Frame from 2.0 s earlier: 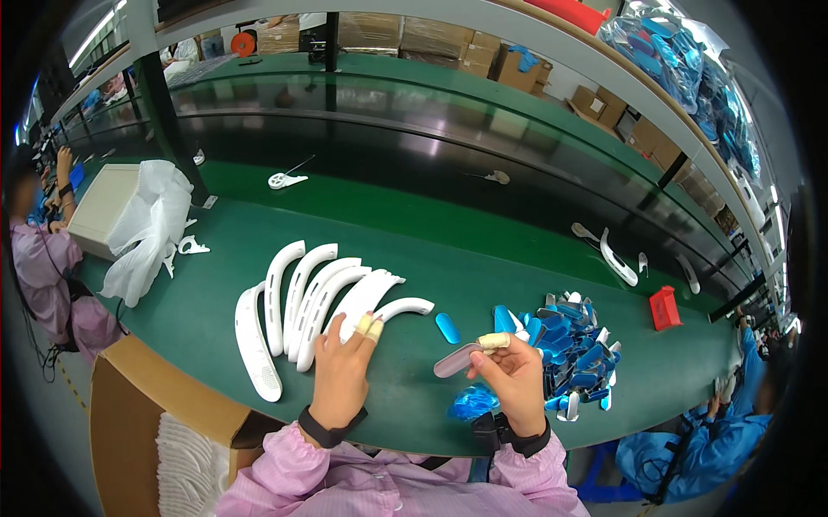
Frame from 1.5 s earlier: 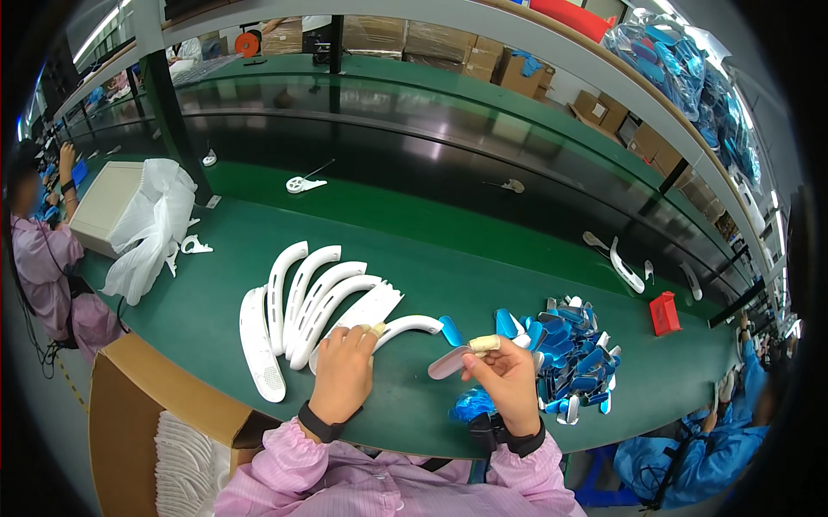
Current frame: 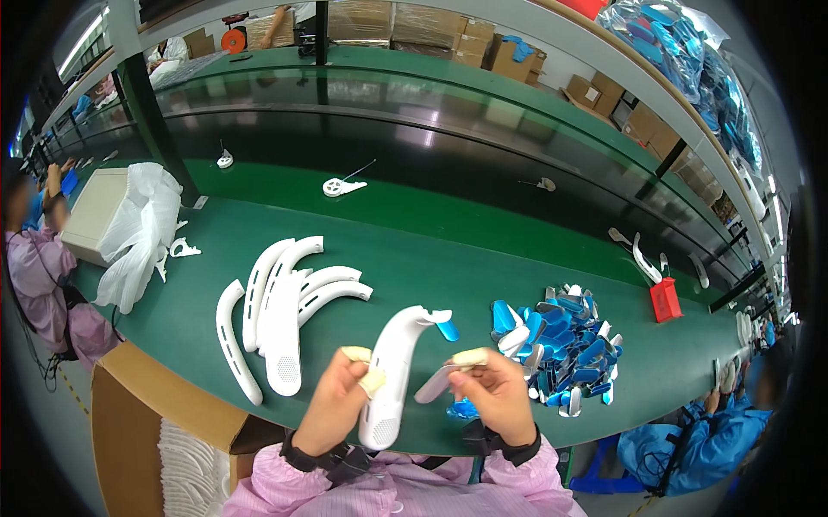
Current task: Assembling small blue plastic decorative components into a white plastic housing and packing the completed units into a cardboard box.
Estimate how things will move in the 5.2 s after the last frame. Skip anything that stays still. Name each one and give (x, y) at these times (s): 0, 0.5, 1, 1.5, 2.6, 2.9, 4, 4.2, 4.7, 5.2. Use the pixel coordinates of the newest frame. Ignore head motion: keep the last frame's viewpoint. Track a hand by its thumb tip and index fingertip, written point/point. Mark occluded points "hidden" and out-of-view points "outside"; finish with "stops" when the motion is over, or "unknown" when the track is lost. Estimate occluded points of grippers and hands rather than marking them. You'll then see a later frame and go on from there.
white curved plastic housing: (392, 368) (407, 372) (414, 381) (424, 388) (558, 224) stops
white curved plastic housing: (282, 331) (282, 331) (282, 331) (282, 331) (297, 299) (382, 344) stops
small oval decorative insert: (435, 384) (418, 393) (418, 403) (428, 409) hidden hidden hidden hidden hidden hidden
small oval decorative insert: (448, 328) (448, 328) (448, 328) (448, 328) (449, 346) (449, 352) (426, 393) (434, 398) (425, 401) (430, 392)
left hand: (379, 377)/(372, 357) (394, 385)/(399, 361) (411, 427)/(413, 358) (420, 429)/(419, 366) (306, 354)/(296, 307) (373, 381)/(369, 343) (428, 417)/(431, 383) (429, 417)/(432, 386) (423, 408)/(425, 389) (419, 400)/(416, 393)
right hand: (451, 378)/(449, 361) (422, 391)/(422, 374) (424, 399)/(424, 380) (428, 401)/(436, 362) (445, 324)/(454, 318) (443, 344)/(451, 339) (431, 406)/(435, 402) (448, 391)/(451, 387) (463, 415)/(470, 394) (445, 393)/(448, 368)

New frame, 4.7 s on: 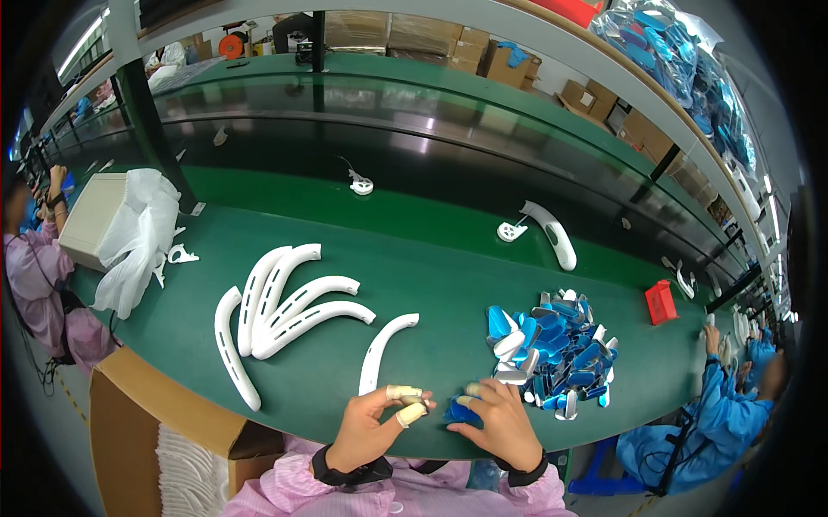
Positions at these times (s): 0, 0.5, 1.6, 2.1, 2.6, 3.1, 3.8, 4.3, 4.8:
white curved plastic housing: (378, 345) (378, 345) (378, 345) (381, 341) (397, 363) (411, 370) (415, 374) (418, 372) (427, 362)
small oval decorative insert: (419, 405) (423, 395) (430, 406) (453, 397) (420, 387) (413, 392) (421, 398) (418, 396) hidden
left hand: (418, 412)/(419, 393) (414, 404)/(410, 398) (414, 415)/(413, 412) (379, 380)/(381, 361) (376, 401)/(363, 347) (392, 413)/(380, 354) (408, 420)/(387, 357) (409, 416)/(390, 359) (410, 407)/(383, 355)
right hand: (457, 419)/(465, 398) (439, 397)/(442, 372) (443, 402)/(441, 395) (465, 386)/(457, 380) (430, 384)/(431, 363) (415, 394)/(419, 369) (423, 390)/(452, 345) (423, 387)/(425, 356) (420, 393)/(446, 342)

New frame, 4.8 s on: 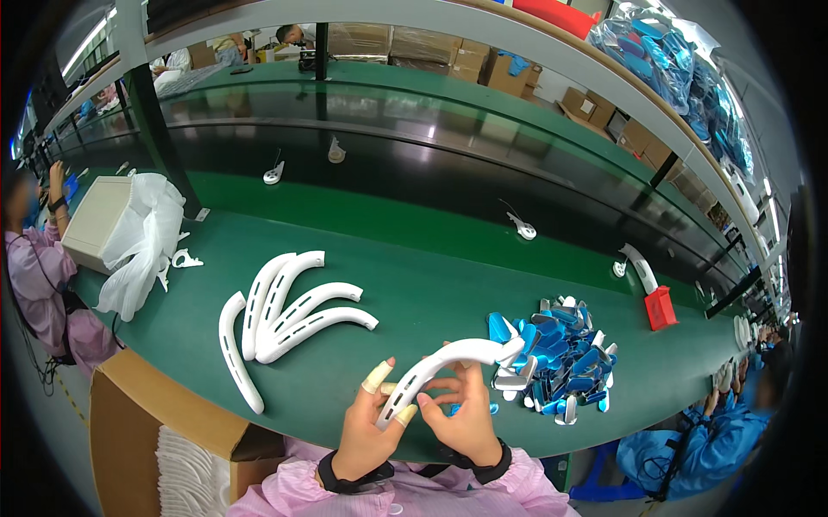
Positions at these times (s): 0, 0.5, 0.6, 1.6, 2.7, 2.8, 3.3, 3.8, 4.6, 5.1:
white curved plastic housing: (428, 366) (430, 366) (431, 365) (538, 215) stops
white curved plastic housing: (230, 350) (230, 350) (230, 350) (231, 313) (248, 352) stops
small oval decorative insert: hidden hidden hidden hidden (466, 357) (436, 392) (413, 411) (416, 409) (421, 407) (434, 402)
left hand: (412, 411)/(385, 360) (409, 408)/(392, 363) (410, 408)/(393, 363) (232, 327)/(214, 295) (389, 408)/(378, 356) (427, 428)/(424, 373) (425, 424)/(422, 388) (424, 423)/(424, 387) (427, 423)/(431, 392) (422, 415)/(432, 397)
right hand: (422, 397)/(447, 348) (423, 388)/(440, 346) (426, 385)/(441, 346) (497, 308)/(497, 296) (468, 366)/(466, 349) (447, 394)/(437, 380) (437, 415)/(436, 406) (431, 425)/(432, 417) (480, 408)/(484, 403) (438, 414)/(434, 398)

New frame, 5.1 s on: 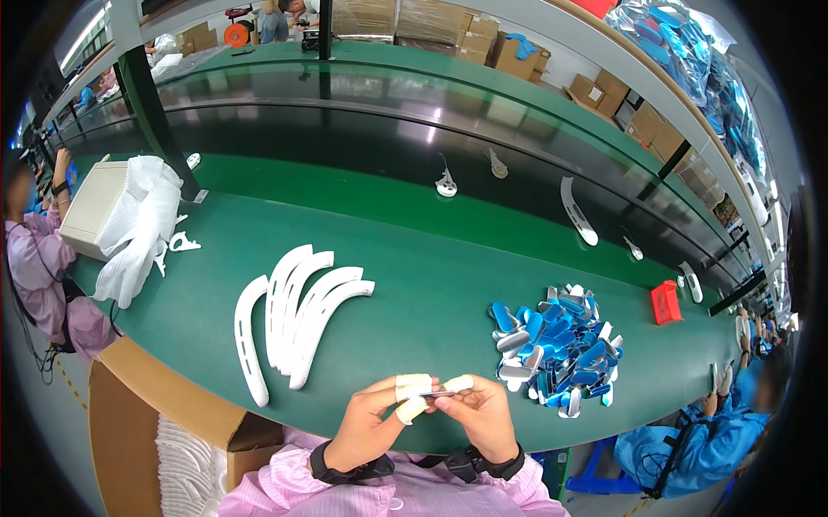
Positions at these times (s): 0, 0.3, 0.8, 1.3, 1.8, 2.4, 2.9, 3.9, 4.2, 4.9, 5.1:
white curved plastic housing: (314, 323) (314, 323) (314, 323) (314, 323) (324, 318) (398, 356) (402, 357) (425, 356) stops
small oval decorative insert: (436, 393) (434, 393) (443, 386) (438, 400) (449, 387) (413, 376) (407, 377) hidden hidden hidden hidden
left hand: (423, 407)/(434, 388) (409, 400)/(416, 388) (400, 391)/(404, 375) (409, 404)/(411, 400) (320, 362)/(314, 327) (384, 406)/(380, 342) (400, 403)/(394, 352) (404, 397)/(400, 364) stops
right hand: (439, 406)/(436, 388) (444, 400)/(440, 387) (453, 398)/(455, 391) (457, 395)/(451, 392) (464, 381)/(453, 371) (423, 375)/(418, 351) (412, 380)/(446, 330) (415, 385)/(436, 327) stops

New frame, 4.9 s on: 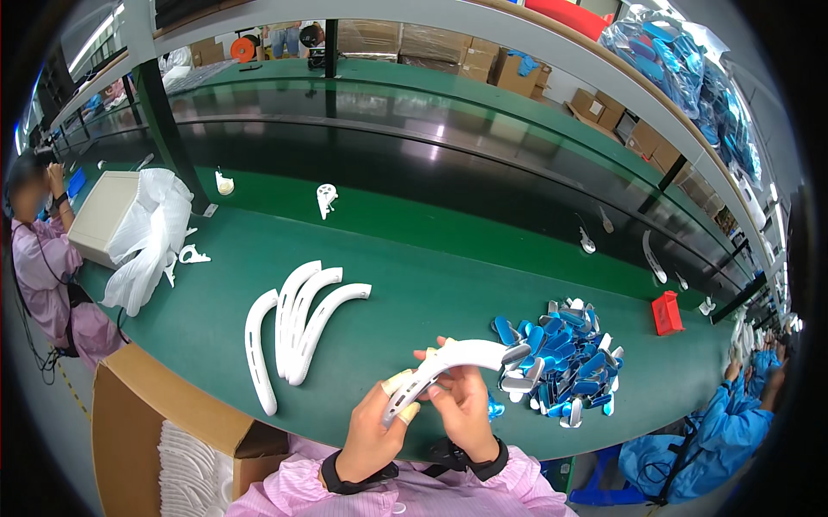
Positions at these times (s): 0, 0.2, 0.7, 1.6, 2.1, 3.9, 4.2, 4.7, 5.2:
white curved plastic housing: (435, 364) (436, 366) (434, 364) (431, 367) (467, 370) (632, 275) stops
small oval decorative insert: hidden hidden hidden hidden hidden (520, 336) (458, 387) (453, 399) (442, 402)
right hand: (426, 391)/(440, 343) (426, 392)/(441, 343) (425, 392)/(440, 342) (456, 370)/(447, 350) (412, 387)/(417, 360) (521, 344)/(523, 340) (465, 406)/(468, 394) (458, 414)/(465, 408) (506, 390)/(510, 385)

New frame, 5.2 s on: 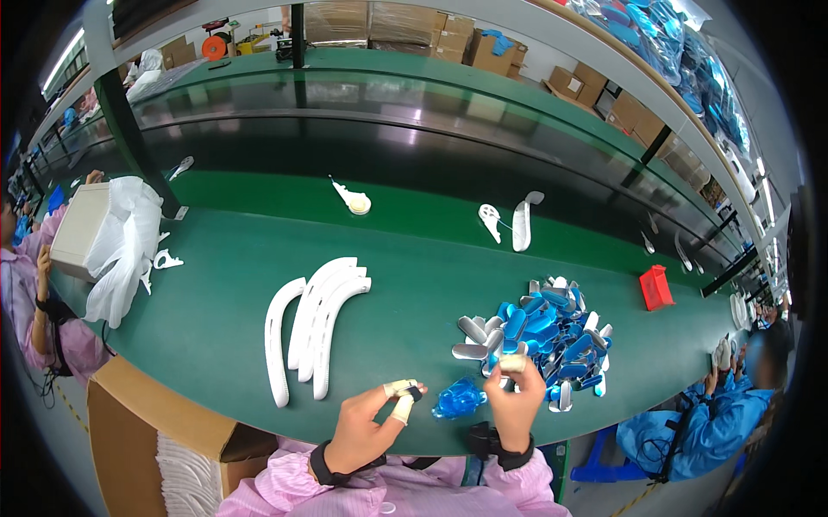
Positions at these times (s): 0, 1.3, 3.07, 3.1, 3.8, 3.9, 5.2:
white curved plastic housing: (325, 328) (325, 328) (404, 365) (405, 364) (441, 231) (450, 206) (450, 206)
small oval decorative insert: (410, 393) (416, 391) (405, 388) (405, 387) (443, 231) (453, 204) hidden
left hand: (411, 407)/(415, 382) (370, 405)/(369, 404) (398, 413)/(379, 345) (397, 411)/(379, 344) (328, 365)/(321, 329) (327, 368)/(322, 334) (403, 398)/(395, 365)
right hand: (484, 376)/(488, 371) (436, 390)/(425, 375) (406, 373)/(416, 335) (409, 370)/(416, 336) (452, 291)/(453, 269) (461, 298)/(466, 278) (411, 398)/(415, 390)

